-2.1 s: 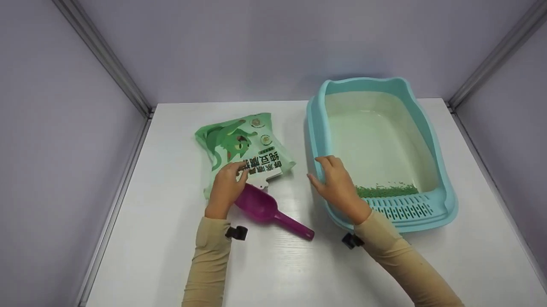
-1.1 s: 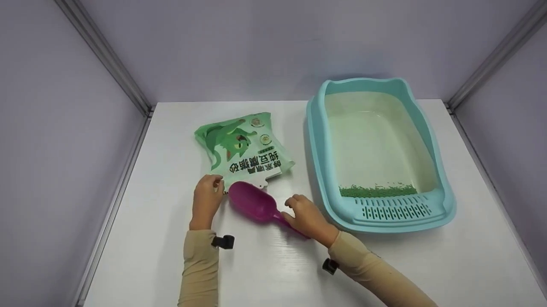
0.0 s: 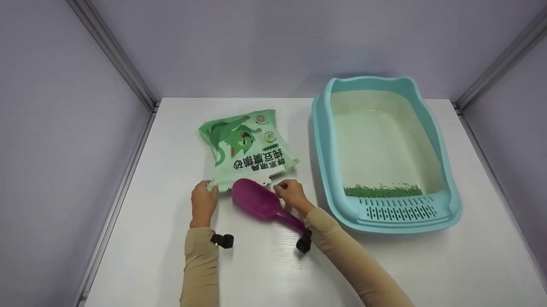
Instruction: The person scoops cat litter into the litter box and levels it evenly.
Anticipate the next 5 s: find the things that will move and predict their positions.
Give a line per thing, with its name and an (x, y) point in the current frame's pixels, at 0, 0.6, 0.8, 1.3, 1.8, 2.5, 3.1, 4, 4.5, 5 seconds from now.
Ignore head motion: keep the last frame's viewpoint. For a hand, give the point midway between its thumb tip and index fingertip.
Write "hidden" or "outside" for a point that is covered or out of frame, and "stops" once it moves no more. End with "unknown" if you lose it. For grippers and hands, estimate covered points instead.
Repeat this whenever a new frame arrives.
white bag clip: (267, 177) (267, 178) (266, 178) (264, 177) (266, 174) (265, 174) (266, 176) (261, 188) (266, 194) (267, 198)
right hand: (276, 187) (271, 183) (269, 182) (268, 181) (271, 177) (271, 178) (272, 182) (269, 192) (267, 198) (268, 202)

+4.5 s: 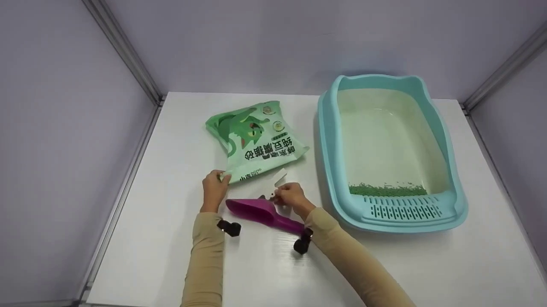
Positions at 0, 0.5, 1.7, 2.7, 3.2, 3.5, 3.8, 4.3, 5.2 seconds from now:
white bag clip: (274, 186) (276, 190) (282, 195) stops
left hand: (229, 173) (230, 174) (229, 174) (230, 174) (230, 174) (230, 174) (230, 172) (232, 166) (249, 159)
right hand: (276, 191) (277, 194) (287, 199) (289, 197) (291, 196) (293, 195) (293, 193) (291, 185) (283, 171)

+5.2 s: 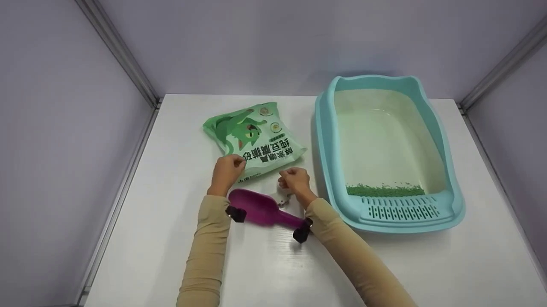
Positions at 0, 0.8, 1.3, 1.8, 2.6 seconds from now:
left hand: (247, 161) (257, 162) (259, 168) (259, 170) (256, 165)
right hand: (281, 173) (271, 167) (271, 172) (274, 177) (273, 181)

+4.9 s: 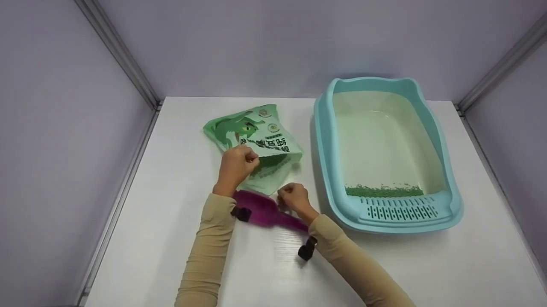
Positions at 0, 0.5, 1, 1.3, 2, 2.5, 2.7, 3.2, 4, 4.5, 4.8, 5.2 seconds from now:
purple plastic scoop: (266, 213) (266, 213) (266, 213) (266, 213) (266, 213) (266, 213) (266, 213) (266, 213) (268, 215) (272, 215) (275, 214) (278, 211)
right hand: (279, 191) (282, 197) (284, 203) (284, 207) (290, 220) (294, 223) (295, 222) (295, 220) (298, 225) (304, 229) (308, 229) (310, 228)

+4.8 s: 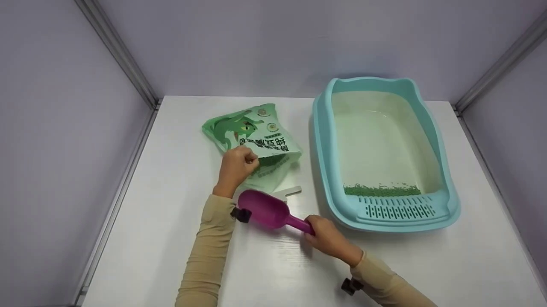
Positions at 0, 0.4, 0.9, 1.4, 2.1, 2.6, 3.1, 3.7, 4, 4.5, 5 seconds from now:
purple plastic scoop: (274, 213) (277, 211) (280, 204) (283, 198) (284, 190) (287, 186) (293, 181) (292, 178) (290, 175) (283, 171) (277, 168)
right hand: (307, 228) (309, 227) (311, 224) (310, 219) (307, 208) (309, 200) (310, 193) (308, 189) (305, 188) (295, 184) (289, 180)

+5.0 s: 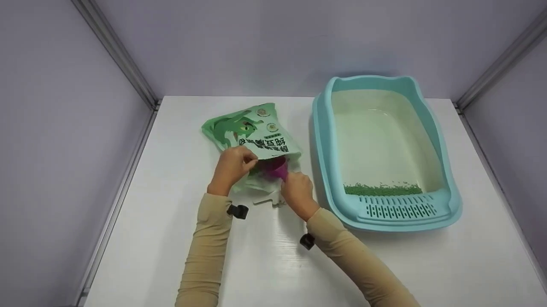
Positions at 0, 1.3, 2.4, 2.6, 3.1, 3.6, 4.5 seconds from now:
purple plastic scoop: (277, 169) (280, 171) (278, 185) (278, 185) (279, 191) (283, 193) (295, 187)
right hand: (289, 181) (292, 192) (301, 210) (301, 211) (305, 217) (312, 220) (327, 216)

